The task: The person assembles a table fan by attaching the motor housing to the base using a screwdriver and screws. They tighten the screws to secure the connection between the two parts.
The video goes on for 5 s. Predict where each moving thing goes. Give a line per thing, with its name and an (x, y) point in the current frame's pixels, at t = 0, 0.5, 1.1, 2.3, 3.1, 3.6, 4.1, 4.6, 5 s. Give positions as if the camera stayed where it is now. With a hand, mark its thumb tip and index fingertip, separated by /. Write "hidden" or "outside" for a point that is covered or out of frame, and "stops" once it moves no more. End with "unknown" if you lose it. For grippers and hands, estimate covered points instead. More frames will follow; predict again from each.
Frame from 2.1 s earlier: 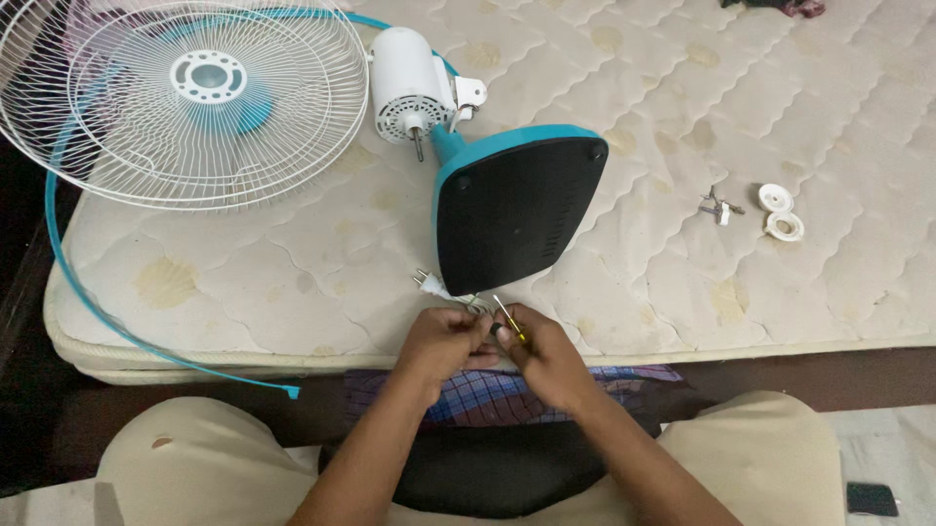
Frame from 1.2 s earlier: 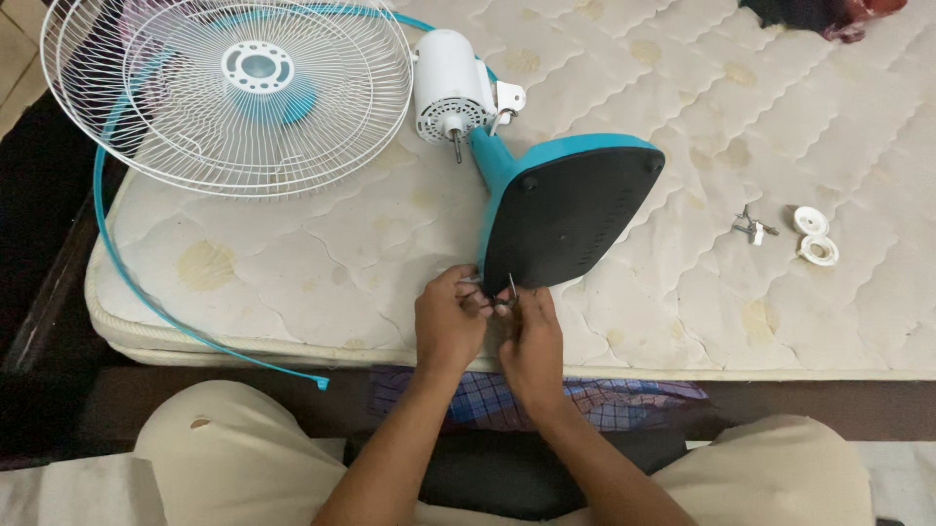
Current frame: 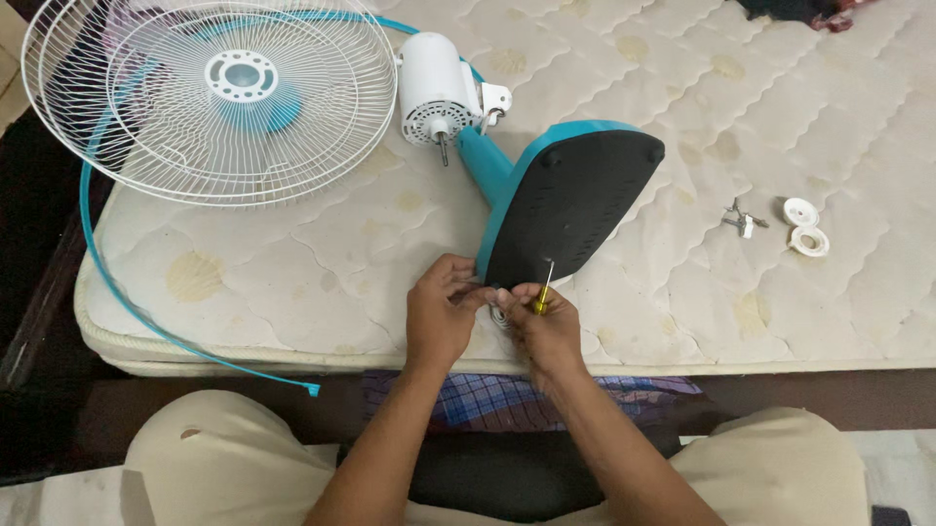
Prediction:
yellow-handled screwdriver: (544, 294) (534, 330) (523, 329) (522, 322) (528, 327) (526, 326) (518, 332) (515, 336) (509, 330)
left hand: (494, 293)/(478, 271) (493, 291)/(480, 271) (491, 291)/(478, 273) (492, 292)/(478, 274) (492, 293)/(479, 276) (490, 293)/(475, 274) (487, 285)/(478, 267) (495, 301)/(463, 289) (465, 279)/(463, 269)
right hand: (502, 296)/(512, 296) (534, 344)/(538, 318) (523, 330)/(520, 319) (522, 324)/(521, 314) (512, 317)/(515, 312) (508, 321)/(514, 313) (527, 317)/(510, 321) (494, 337)/(508, 323) (511, 344)/(515, 324)

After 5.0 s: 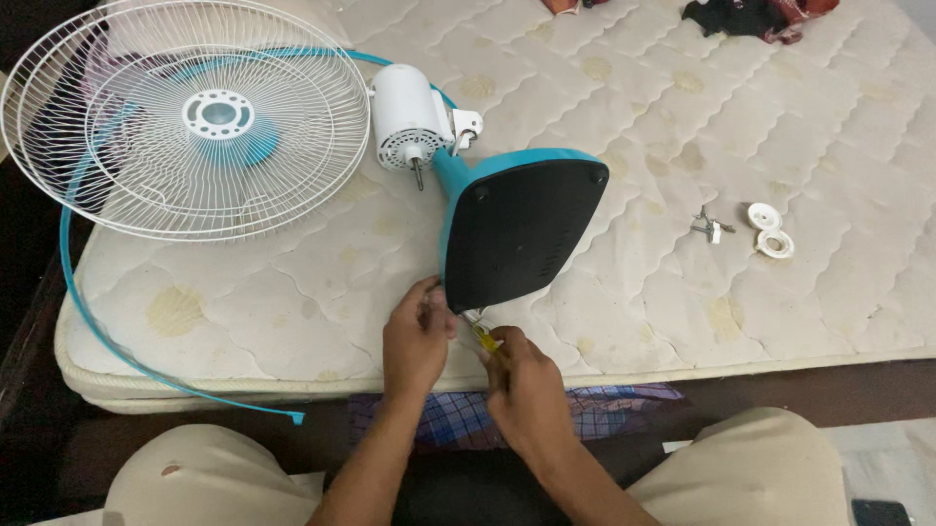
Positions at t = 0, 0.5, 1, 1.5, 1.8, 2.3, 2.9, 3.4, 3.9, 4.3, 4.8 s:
yellow-handled screwdriver: (487, 340) (488, 341) (484, 331) (486, 332) (492, 342) (493, 335) (490, 333) (493, 340) (482, 332) (509, 339) (682, 258)
left hand: (443, 294)/(443, 284) (461, 307)/(446, 283) (457, 304)/(448, 280) (459, 303)/(448, 280) (467, 310)/(450, 280) (462, 310)/(448, 281) (459, 311)/(448, 285) (458, 311)/(444, 284) (456, 313)/(446, 287) (454, 310)/(434, 279) (508, 336)/(506, 319)
right hand: (490, 355)/(493, 334) (478, 356)/(492, 343) (495, 332)/(495, 346) (488, 335)/(494, 346) (476, 345)/(498, 336) (490, 329)/(486, 340) (483, 332)/(484, 333) (480, 343)/(487, 329) (486, 327)/(479, 332) (512, 326)/(501, 330) (658, 259)/(661, 280)

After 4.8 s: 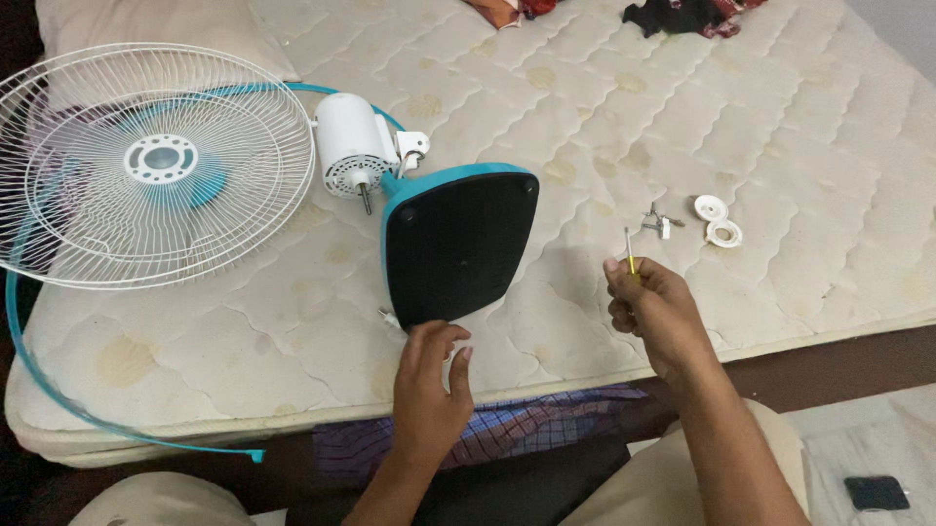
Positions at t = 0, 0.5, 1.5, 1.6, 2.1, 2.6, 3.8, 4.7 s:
yellow-handled screwdriver: (632, 260) (602, 296) hidden hidden hidden hidden (597, 282) (542, 325)
small metal screw: hidden hidden hidden hidden hidden (625, 236) hidden (516, 305)
left hand: (467, 351)/(464, 334) (563, 363)/(561, 326) (657, 248)/(647, 212) (655, 244)/(646, 211) (639, 244)/(628, 219) (630, 244)/(626, 231) (560, 301)/(558, 294) (512, 311)/(508, 299)
right hand: (608, 263)/(614, 284) (581, 302)/(590, 305) (599, 289)/(590, 287) (600, 291)/(593, 294) (595, 297)/(590, 295) (594, 297)/(586, 293) (582, 285)/(576, 293) (545, 334)/(541, 329)

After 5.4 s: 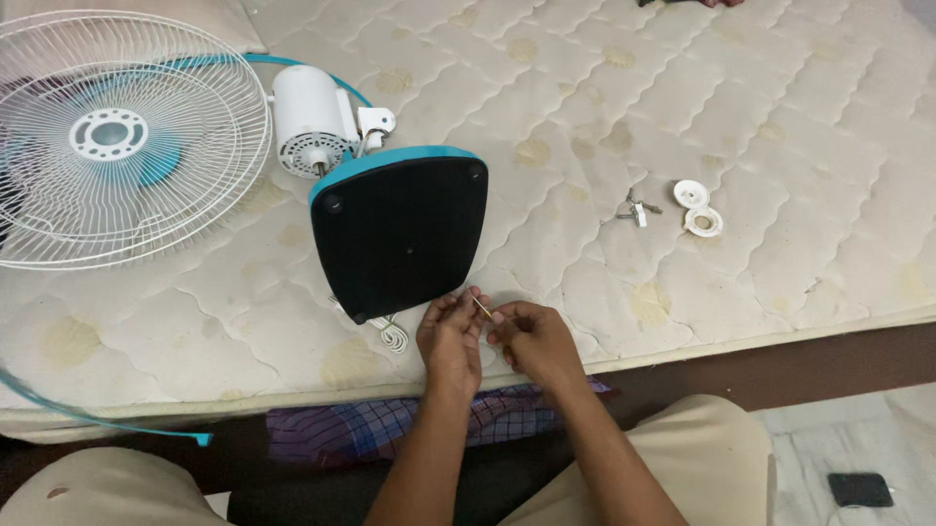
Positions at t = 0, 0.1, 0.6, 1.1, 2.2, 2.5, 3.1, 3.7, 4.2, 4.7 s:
right hand: (493, 318)/(487, 323) (491, 318)/(485, 324) (483, 312)/(486, 315) (482, 312)/(485, 314) (480, 321)/(487, 311) (488, 314)/(490, 307) stops

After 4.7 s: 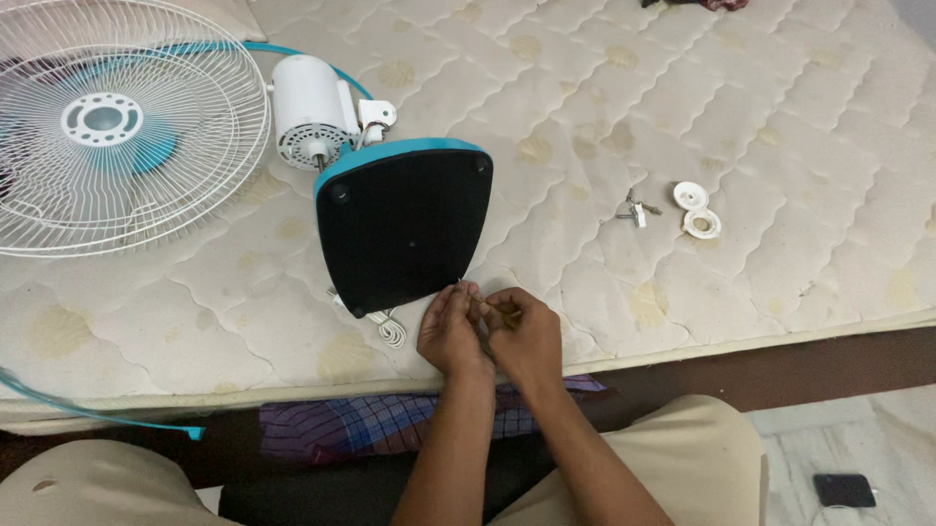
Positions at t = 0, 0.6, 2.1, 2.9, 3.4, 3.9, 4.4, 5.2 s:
right hand: (486, 307)/(488, 303) (488, 306)/(491, 300) (487, 309)/(490, 298) (475, 307)/(479, 300) (478, 301)/(477, 295) (477, 301)/(483, 294) (470, 318)/(485, 293) (491, 317)/(494, 305)

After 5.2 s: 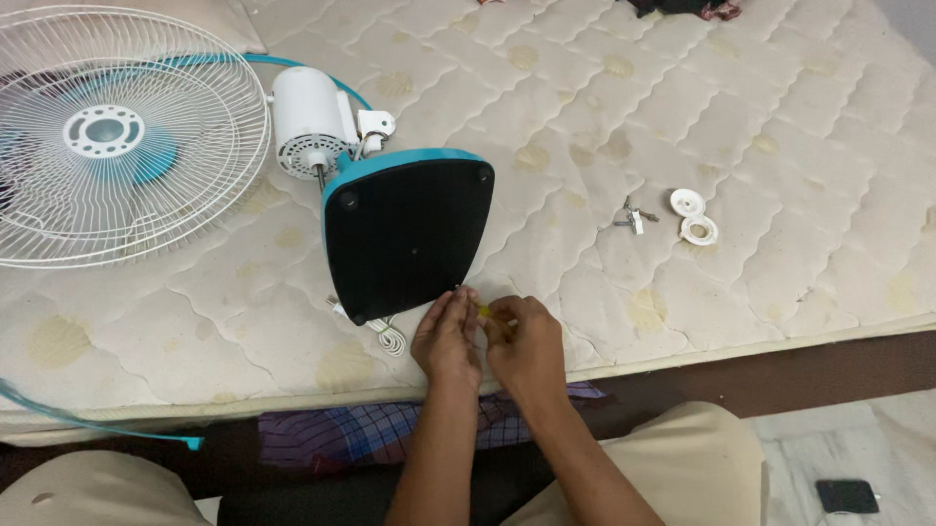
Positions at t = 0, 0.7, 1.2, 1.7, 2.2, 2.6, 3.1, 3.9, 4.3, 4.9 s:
yellow-handled screwdriver: (487, 313) (490, 308) (485, 307) (486, 308) (491, 315) (487, 310) (485, 306) (488, 304) (485, 300) (589, 237)
left hand: (462, 294)/(453, 293) (468, 297)/(457, 303) (467, 296)/(456, 311) (470, 297)/(452, 311) (475, 297)/(456, 317) (472, 296)/(453, 316) (471, 299)/(459, 314) (474, 299)/(459, 316) (477, 303)/(465, 314) (505, 299)/(495, 290)
right hand: (491, 321)/(493, 309) (498, 307)/(495, 327) (494, 303)/(497, 307) (494, 321)/(498, 310) (506, 305)/(490, 313) (491, 327)/(496, 309) (492, 315)/(489, 309) (502, 306)/(489, 319) (504, 302)/(484, 316) (581, 258)/(597, 241)

